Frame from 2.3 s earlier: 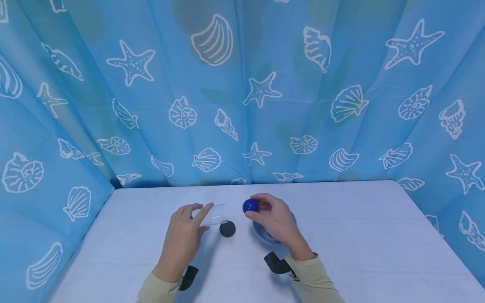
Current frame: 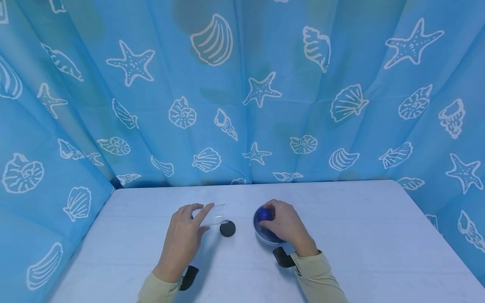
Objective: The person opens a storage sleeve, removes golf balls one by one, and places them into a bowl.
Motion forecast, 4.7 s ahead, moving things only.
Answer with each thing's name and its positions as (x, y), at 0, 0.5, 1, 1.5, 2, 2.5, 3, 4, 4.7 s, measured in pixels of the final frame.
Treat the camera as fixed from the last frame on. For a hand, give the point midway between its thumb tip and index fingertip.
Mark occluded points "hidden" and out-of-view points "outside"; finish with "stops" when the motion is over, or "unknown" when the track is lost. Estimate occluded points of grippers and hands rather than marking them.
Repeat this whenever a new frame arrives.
right hand: (265, 211) (265, 216) (265, 218) (264, 208) (258, 200) (248, 203) (239, 205) (230, 209) (229, 211)

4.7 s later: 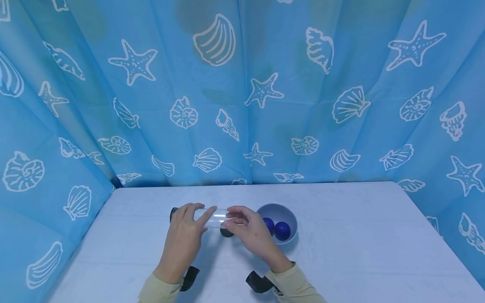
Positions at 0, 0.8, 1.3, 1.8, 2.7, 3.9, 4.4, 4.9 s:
blue golf ball: hidden (203, 217) (226, 219) (227, 218) (233, 213) (253, 205) (260, 204) (266, 206)
right hand: (230, 212) (230, 212) (230, 212) (231, 212) (237, 207) (255, 199) (262, 199) (267, 201)

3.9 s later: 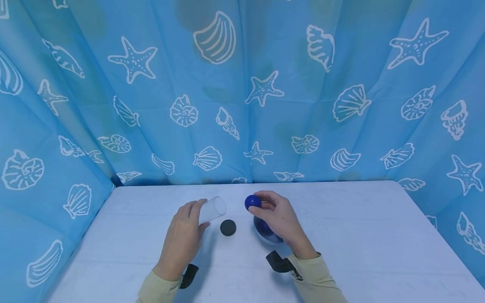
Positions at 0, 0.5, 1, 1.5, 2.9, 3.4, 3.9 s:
blue golf ball: (253, 204) (260, 203) (266, 205) (269, 206) (272, 211) (271, 213) (270, 216)
right hand: (255, 198) (263, 198) (267, 200) (271, 202) (273, 207) (272, 210) (271, 212)

